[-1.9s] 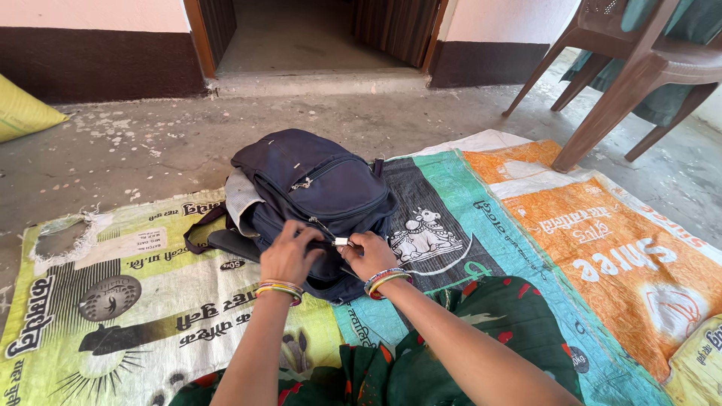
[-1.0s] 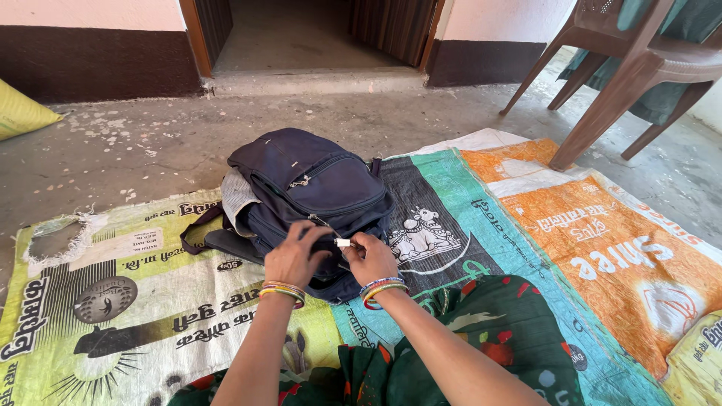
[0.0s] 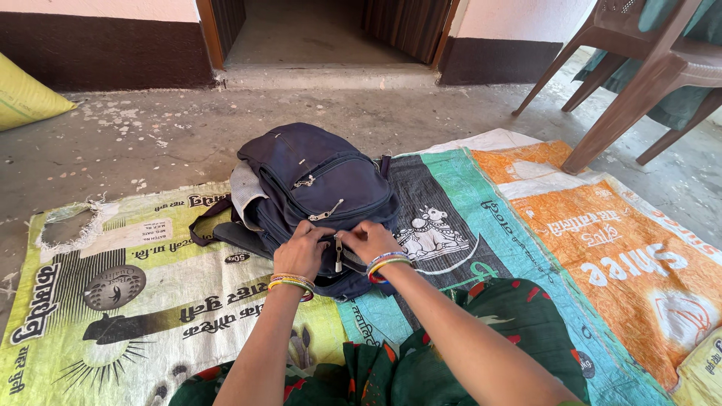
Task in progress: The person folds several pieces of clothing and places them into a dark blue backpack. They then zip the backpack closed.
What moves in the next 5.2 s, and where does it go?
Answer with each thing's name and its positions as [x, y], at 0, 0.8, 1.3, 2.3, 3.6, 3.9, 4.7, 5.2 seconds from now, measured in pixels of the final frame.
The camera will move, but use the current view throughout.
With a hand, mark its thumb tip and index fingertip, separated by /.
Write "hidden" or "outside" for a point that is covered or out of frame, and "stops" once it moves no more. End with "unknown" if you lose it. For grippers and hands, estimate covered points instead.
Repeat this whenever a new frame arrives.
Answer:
dark blue backpack: [318, 198] [313, 199] [314, 193] [338, 184] [352, 193] [353, 192] [352, 194] [350, 198]
left hand: [325, 244]/[332, 228] [323, 240]/[327, 235] [316, 242]/[321, 236] [355, 233]/[354, 223] [373, 227]/[371, 222] [378, 229]/[377, 219] [380, 230]/[380, 222] [377, 234]/[378, 229]
right hand: [339, 238]/[352, 239] [354, 239]/[363, 239] [367, 235]/[376, 234] [368, 232]/[375, 233] [391, 213]/[397, 216] [391, 216]/[396, 219] [393, 211]/[399, 214] [389, 205]/[396, 208]

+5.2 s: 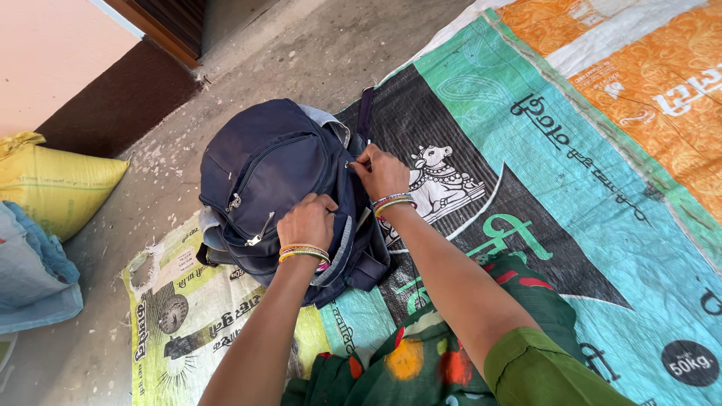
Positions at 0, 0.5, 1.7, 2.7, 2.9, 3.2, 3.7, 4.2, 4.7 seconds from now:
dark blue backpack: [287, 192] [291, 189] [290, 184] [278, 194] [276, 196] [276, 198] [265, 202] [262, 210] [264, 209]
left hand: [331, 216]/[332, 209] [317, 206]/[313, 196] [251, 191]/[243, 187] [252, 279]/[249, 270] [265, 291]/[257, 272] [266, 290]/[259, 274] [280, 308]/[285, 309] [295, 303]/[295, 307] [270, 298]/[272, 290]
right hand: [353, 164]/[365, 163] [385, 171]/[372, 154] [368, 183]/[360, 167] [313, 206]/[325, 201] [298, 251]/[301, 237] [301, 275]/[301, 261] [294, 274]/[291, 265] [289, 287]/[294, 289] [294, 293]/[299, 290]

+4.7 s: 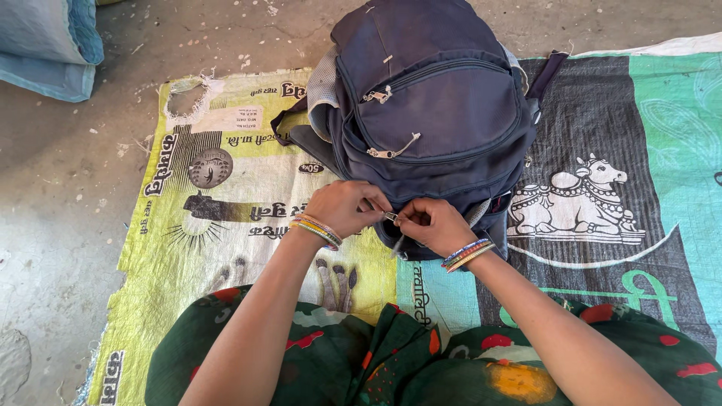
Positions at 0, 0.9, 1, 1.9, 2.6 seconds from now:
dark blue backpack: [429, 120] [439, 119] [435, 115] [446, 107] [457, 105]
left hand: [384, 220]/[386, 211] [387, 216]/[401, 205] [393, 215]/[413, 202] [387, 199]/[407, 154] [441, 206]/[445, 191]
right hand: [400, 226]/[402, 225] [434, 238]/[441, 232] [426, 236]/[433, 232] [472, 205]/[475, 203] [453, 208]/[468, 202]

